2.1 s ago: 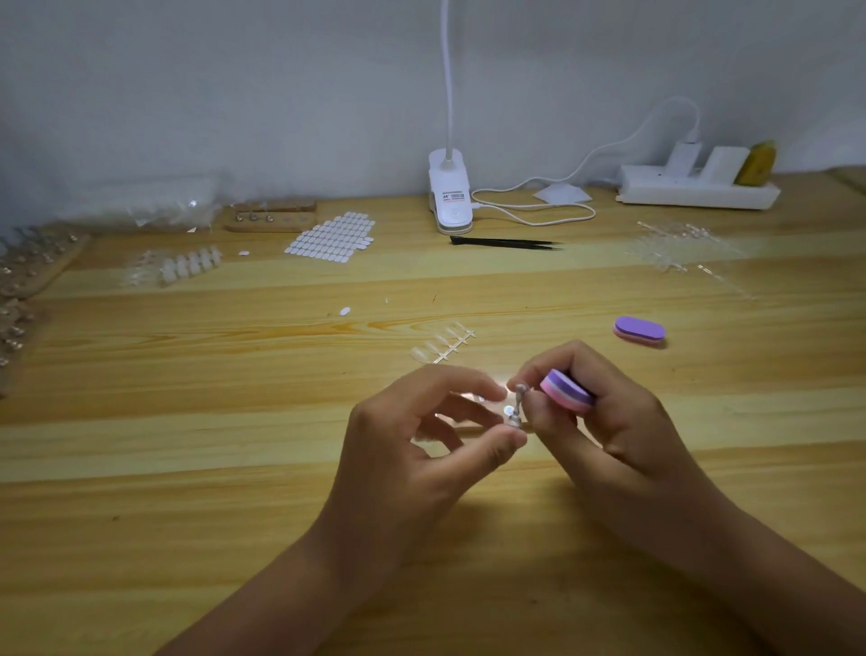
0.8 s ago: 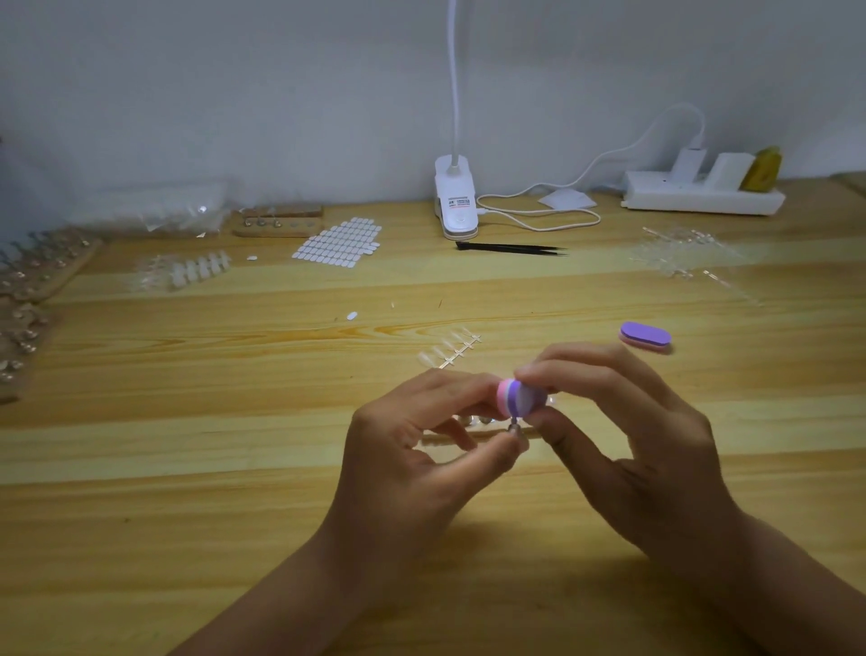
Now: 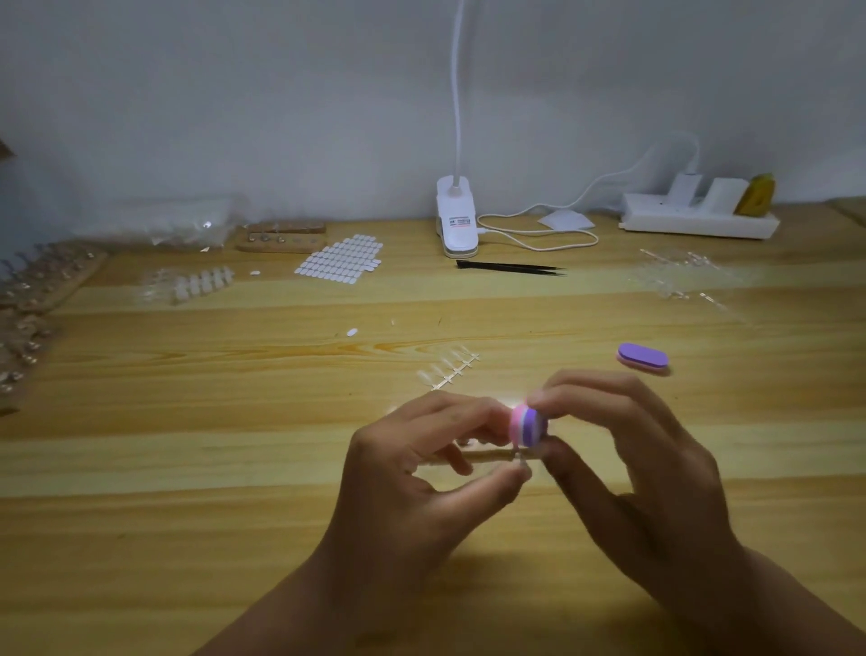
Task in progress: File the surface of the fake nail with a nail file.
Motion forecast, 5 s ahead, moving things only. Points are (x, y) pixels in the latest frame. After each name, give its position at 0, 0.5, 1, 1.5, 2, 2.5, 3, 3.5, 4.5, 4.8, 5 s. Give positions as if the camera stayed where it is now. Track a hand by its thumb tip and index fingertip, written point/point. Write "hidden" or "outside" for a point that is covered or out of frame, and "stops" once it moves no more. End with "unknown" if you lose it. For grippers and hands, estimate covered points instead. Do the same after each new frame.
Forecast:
pink and purple nail buffer block: (528, 426) (546, 405) (543, 401) (540, 410) (517, 433) (521, 425) (532, 412) (540, 400) (554, 380) (555, 390) (545, 388)
fake nail on a small metal stand: (521, 456) (512, 438) (513, 429) (516, 438) (515, 459) (512, 452) (513, 443) (510, 433) (511, 425) (515, 428) (515, 435)
left hand: (525, 460)/(529, 413) (518, 456)/(517, 416) (516, 449)/(512, 405) (526, 460)/(520, 412) (523, 459)/(528, 415) (527, 459)/(528, 412) (523, 464)/(521, 419) (521, 459)/(515, 418) (515, 460)/(517, 421) (525, 460)/(524, 419) (521, 472)/(518, 429)
right hand: (550, 430)/(540, 398) (559, 415)/(551, 382) (558, 411)/(550, 378) (556, 417)/(549, 382) (532, 433)/(523, 401) (539, 425)/(530, 393) (544, 418)/(536, 389) (547, 411)/(545, 382) (560, 397)/(558, 369) (561, 405)/(557, 372) (562, 404)/(544, 378)

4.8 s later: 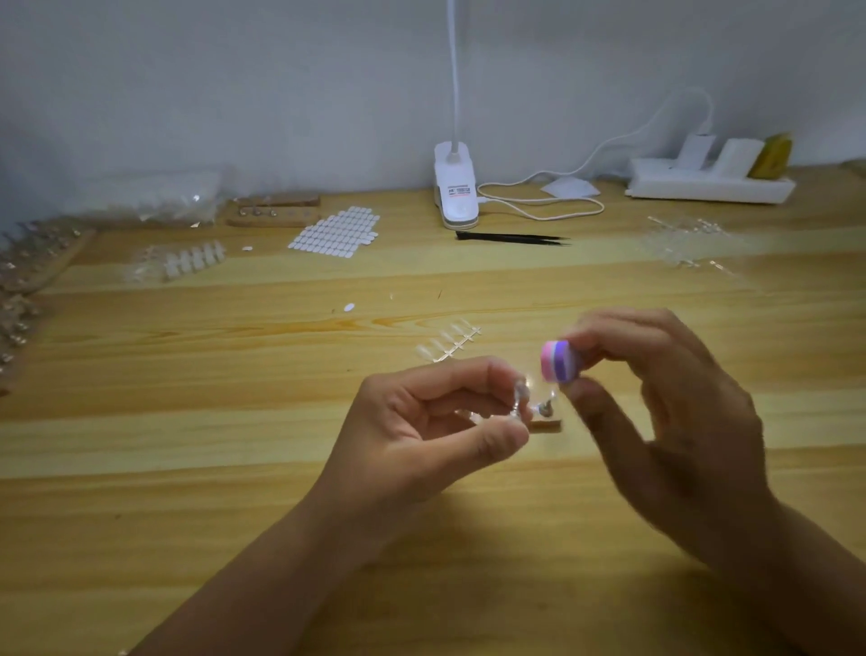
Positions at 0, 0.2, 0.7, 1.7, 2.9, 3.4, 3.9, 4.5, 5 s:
pink and purple nail buffer block: (560, 361) (549, 360) (542, 377) (493, 406) (510, 399) (529, 390) (547, 365) (524, 387) (499, 419)
fake nail on a small metal stand: (518, 400) (518, 408) (491, 405) hidden hidden (504, 399) (500, 396) (491, 395) (465, 387)
left hand: (528, 433)/(527, 391) (525, 446)/(521, 402) (506, 432)/(504, 385) (520, 444)/(523, 391) (524, 445)/(523, 384) (519, 435)/(524, 380) (495, 417)/(493, 391) (467, 401)/(444, 382) (486, 405)/(448, 353)
right hand: (566, 376)/(562, 341) (566, 376)/(548, 349) (561, 388)/(546, 353) (525, 404)/(504, 375) (534, 399)/(513, 366) (551, 388)/(531, 361) (566, 372)/(549, 334) (551, 391)/(522, 355) (530, 416)/(503, 382)

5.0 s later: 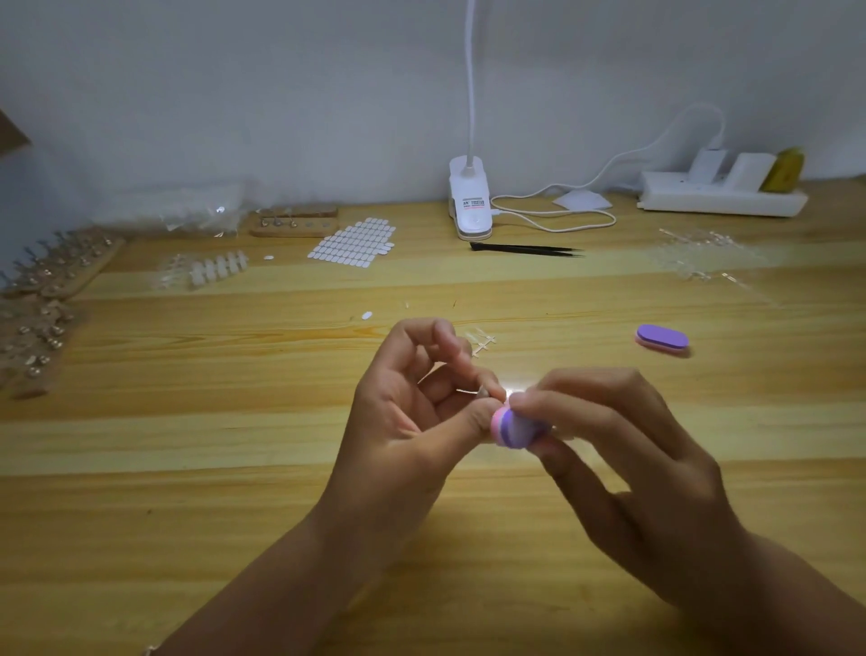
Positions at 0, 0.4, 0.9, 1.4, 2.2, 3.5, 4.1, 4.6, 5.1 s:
pink and purple nail buffer block: (517, 425) (540, 394) (508, 441) (512, 446) (528, 411) (556, 385) (521, 410) (535, 395) (549, 381)
fake nail on a small metal stand: (484, 394) (484, 394) (491, 393) (494, 398) (490, 393) (516, 389) hidden hidden (519, 402)
left hand: (504, 411)/(469, 361) (501, 409)/(458, 367) (506, 409)/(455, 370) (510, 411)/(458, 372) (501, 409)/(451, 375) (510, 391)/(522, 386) (515, 404)/(514, 393) (507, 406)/(513, 394) (507, 404)/(517, 399)
right hand: (547, 422)/(522, 389) (560, 404)/(543, 360) (545, 424)/(517, 392) (550, 421)/(514, 393) (556, 405)/(527, 375) (565, 396)/(562, 363) (551, 405)/(527, 367) (562, 396)/(538, 355) (574, 385)/(547, 349)

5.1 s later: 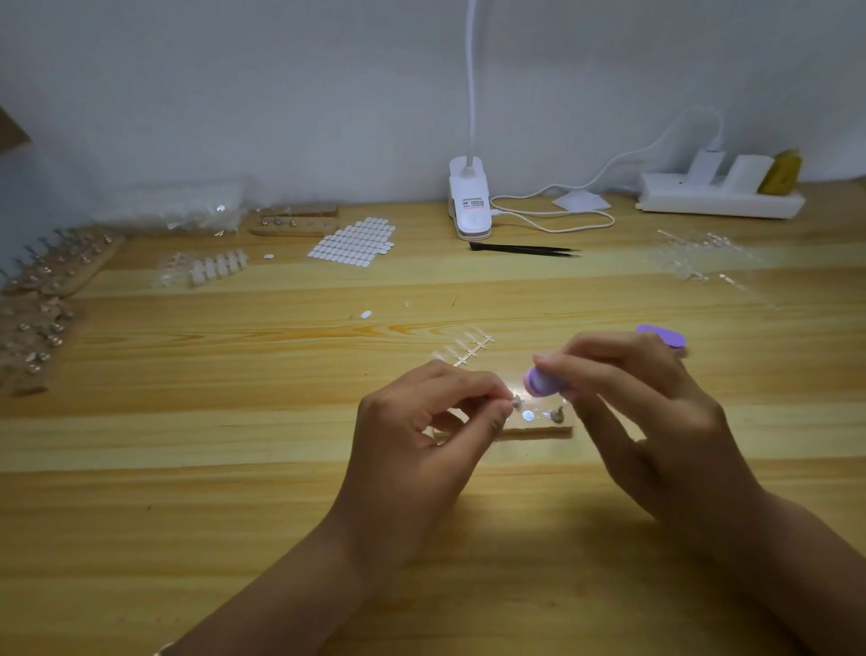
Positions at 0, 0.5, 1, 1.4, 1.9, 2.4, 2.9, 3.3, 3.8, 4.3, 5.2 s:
pink and purple nail buffer block: (545, 380) (524, 418) (600, 372) (587, 406) (582, 403) (645, 373) (611, 412) (605, 416) (575, 364) (565, 367) (554, 380)
fake nail on a small metal stand: (558, 413) (558, 413) (558, 413) (558, 413) (568, 400) (577, 388) (543, 445) (541, 445) (519, 388) (520, 385) (517, 392)
left hand: (504, 402)/(514, 398) (512, 405)/(518, 404) (502, 394)/(513, 393) (523, 403)/(526, 407) (484, 419)/(478, 393) (490, 421)/(482, 352) (549, 450)/(539, 403) (556, 460)/(537, 414) (529, 422)/(520, 380) (527, 422)/(520, 388) (505, 406)/(522, 404)
right hand: (571, 384)/(544, 348) (552, 403)/(515, 378) (606, 381)/(589, 363) (531, 413)/(525, 386) (534, 412)/(529, 391) (580, 388)/(572, 378) (556, 429)/(531, 427) (555, 435)/(534, 443) (575, 383)/(565, 341) (569, 377)/(566, 345) (571, 385)/(560, 347)

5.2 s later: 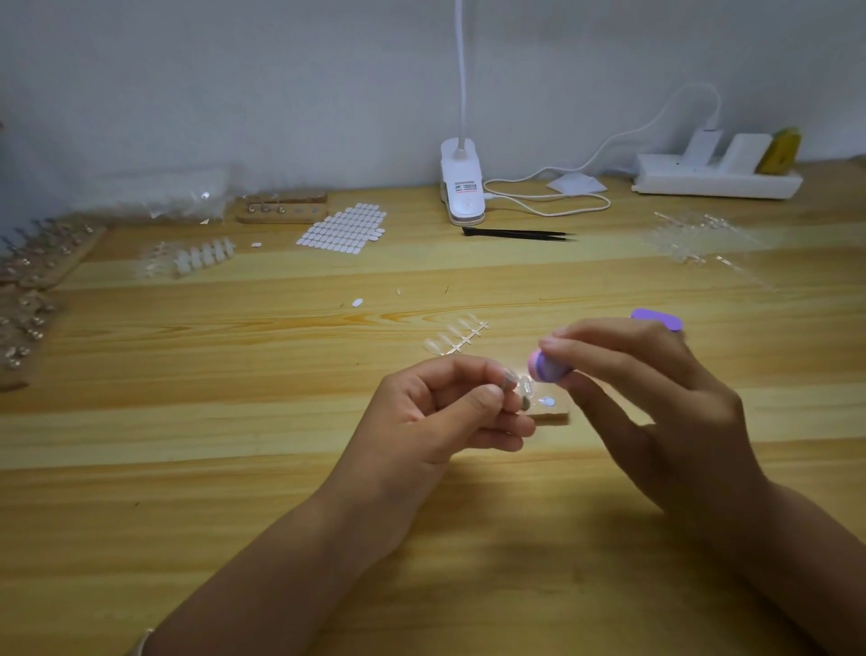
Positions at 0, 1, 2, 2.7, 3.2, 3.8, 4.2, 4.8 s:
pink and purple nail buffer block: (549, 365) (534, 398) (515, 417) (545, 379) (523, 420) (521, 415) (529, 388) (525, 391)
left hand: (499, 393)/(517, 391) (511, 401)/(523, 413) (507, 393)/(528, 422) (509, 392)/(523, 431) (510, 394)/(530, 430) (509, 395)/(530, 428) (503, 387)/(523, 404) (501, 390)/(518, 398)
right hand: (568, 370)/(556, 332) (554, 396)/(546, 363) (540, 406)/(520, 373) (570, 382)/(545, 352) (550, 408)/(525, 375) (548, 407)/(528, 376) (563, 387)/(535, 346) (555, 389)/(529, 347)

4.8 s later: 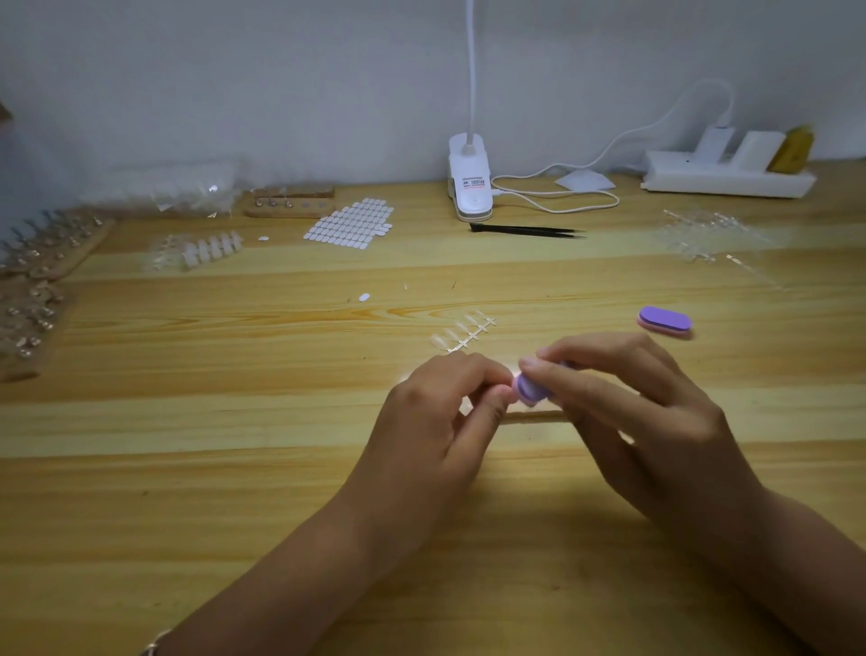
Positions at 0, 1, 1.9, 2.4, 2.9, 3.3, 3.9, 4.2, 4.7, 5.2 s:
pink and purple nail buffer block: (533, 387) (552, 364) (556, 367) (530, 401) (540, 400) (527, 414) (524, 412) (540, 397) (604, 342) (604, 342)
fake nail on a small metal stand: hidden (519, 384) (512, 377) hidden hidden hidden hidden hidden (528, 393) (556, 393)
left hand: (509, 385)/(526, 394) (508, 382)/(520, 393) (502, 379)/(528, 404) (513, 391)/(532, 424) (512, 392)/(527, 431) (515, 393)/(530, 432) (514, 392)/(530, 432) (512, 389)/(529, 425) (527, 393)/(534, 395) (481, 403)/(475, 347)
right hand: (563, 385)/(538, 343) (575, 366)/(553, 329) (569, 372)/(561, 341) (552, 395)/(531, 367) (556, 395)/(543, 368) (551, 404)/(529, 383) (547, 399)/(526, 378) (561, 379)/(537, 357) (521, 408)/(516, 375) (549, 409)/(554, 393)

